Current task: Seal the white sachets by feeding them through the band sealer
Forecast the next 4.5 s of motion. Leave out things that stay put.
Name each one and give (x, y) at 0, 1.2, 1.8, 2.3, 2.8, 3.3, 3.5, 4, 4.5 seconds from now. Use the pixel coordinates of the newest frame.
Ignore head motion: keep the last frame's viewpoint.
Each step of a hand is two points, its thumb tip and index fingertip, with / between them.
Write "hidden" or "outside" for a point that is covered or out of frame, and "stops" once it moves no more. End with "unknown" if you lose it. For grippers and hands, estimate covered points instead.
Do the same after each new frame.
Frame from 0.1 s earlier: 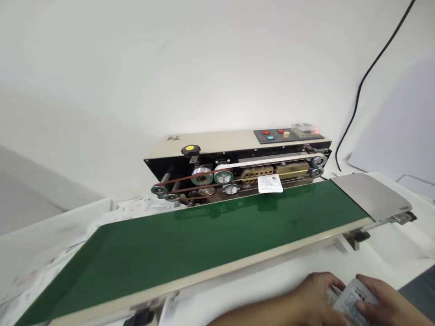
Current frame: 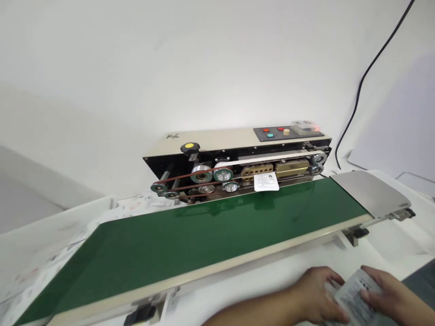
white sachet: (358, 297) (364, 168) (337, 166) (321, 169) (293, 177) stops
white sachet: (332, 292) (333, 289) (328, 281) (330, 283) (333, 287) (338, 294) (339, 299) (412, 260) (378, 187)
left hand: outside/(341, 283) (333, 306)/(335, 276) (345, 310)/(337, 276) (347, 314)/(339, 276) (337, 307)/(337, 275) (341, 301)/(332, 269) (343, 297)/(331, 269) (335, 265)/(328, 262) (332, 266)/(327, 264)
right hand: (354, 284)/(359, 290) (367, 166)/(371, 156) (341, 163)/(348, 152) (324, 162)/(330, 155) (335, 171)/(339, 164) (336, 284)/(341, 288) (336, 285)/(340, 294) (422, 251)/(424, 260) (386, 190)/(397, 189)

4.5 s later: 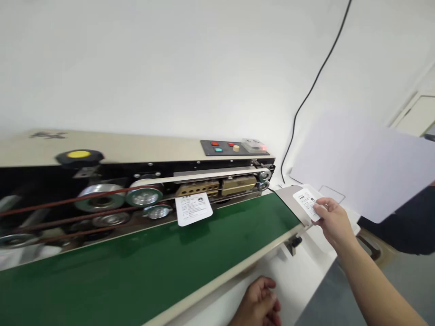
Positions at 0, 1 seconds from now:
white sachet: (308, 201) (274, 186)
left hand: (278, 289)/(274, 287) (281, 301)/(274, 289)
right hand: (312, 204)/(319, 202) (279, 188)/(279, 184)

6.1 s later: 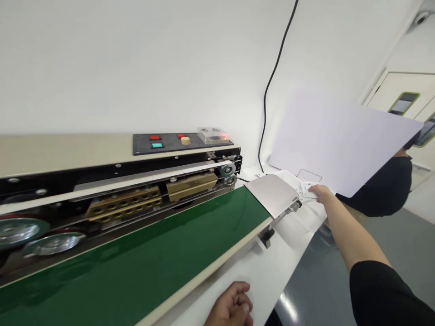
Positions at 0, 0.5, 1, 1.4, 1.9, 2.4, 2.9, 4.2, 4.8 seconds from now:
stack of white sachets: (307, 189) (320, 189) (273, 315) (253, 323) outside outside outside outside outside
right hand: (310, 182)/(310, 184) (318, 184)/(317, 186) (282, 312)/(276, 284) (254, 324)/(260, 281) (261, 325)/(269, 282) outside outside unknown

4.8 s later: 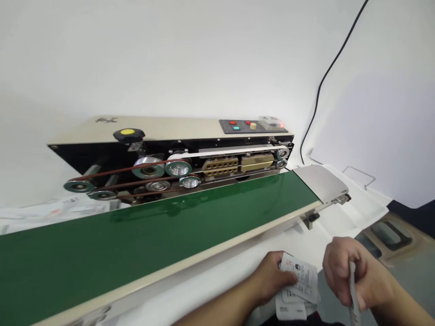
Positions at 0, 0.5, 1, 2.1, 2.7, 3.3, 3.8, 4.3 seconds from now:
stack of white sachets: (297, 286) (298, 269) (295, 264) hidden (292, 262) (295, 267) (297, 280) (299, 292)
white sachet: (353, 294) (344, 267) (334, 233) (276, 164) (53, 208) stops
white sachet: hidden hidden hidden hidden hidden hidden (305, 274) (313, 245)

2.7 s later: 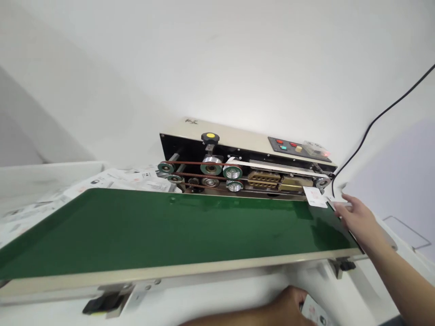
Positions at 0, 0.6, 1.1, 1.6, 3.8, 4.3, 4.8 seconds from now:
stack of white sachets: (316, 312) (317, 321) outside outside hidden hidden outside
white sachet: hidden hidden outside (370, 303) (314, 192) stops
left hand: outside/(323, 317) outside/(314, 315) outside/(323, 325) outside/(324, 319) unknown

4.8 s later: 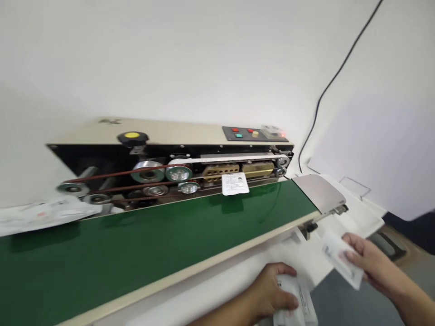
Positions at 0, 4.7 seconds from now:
white sachet: (342, 258) (161, 200)
right hand: (342, 254)/(346, 258) (348, 288)/(353, 293)

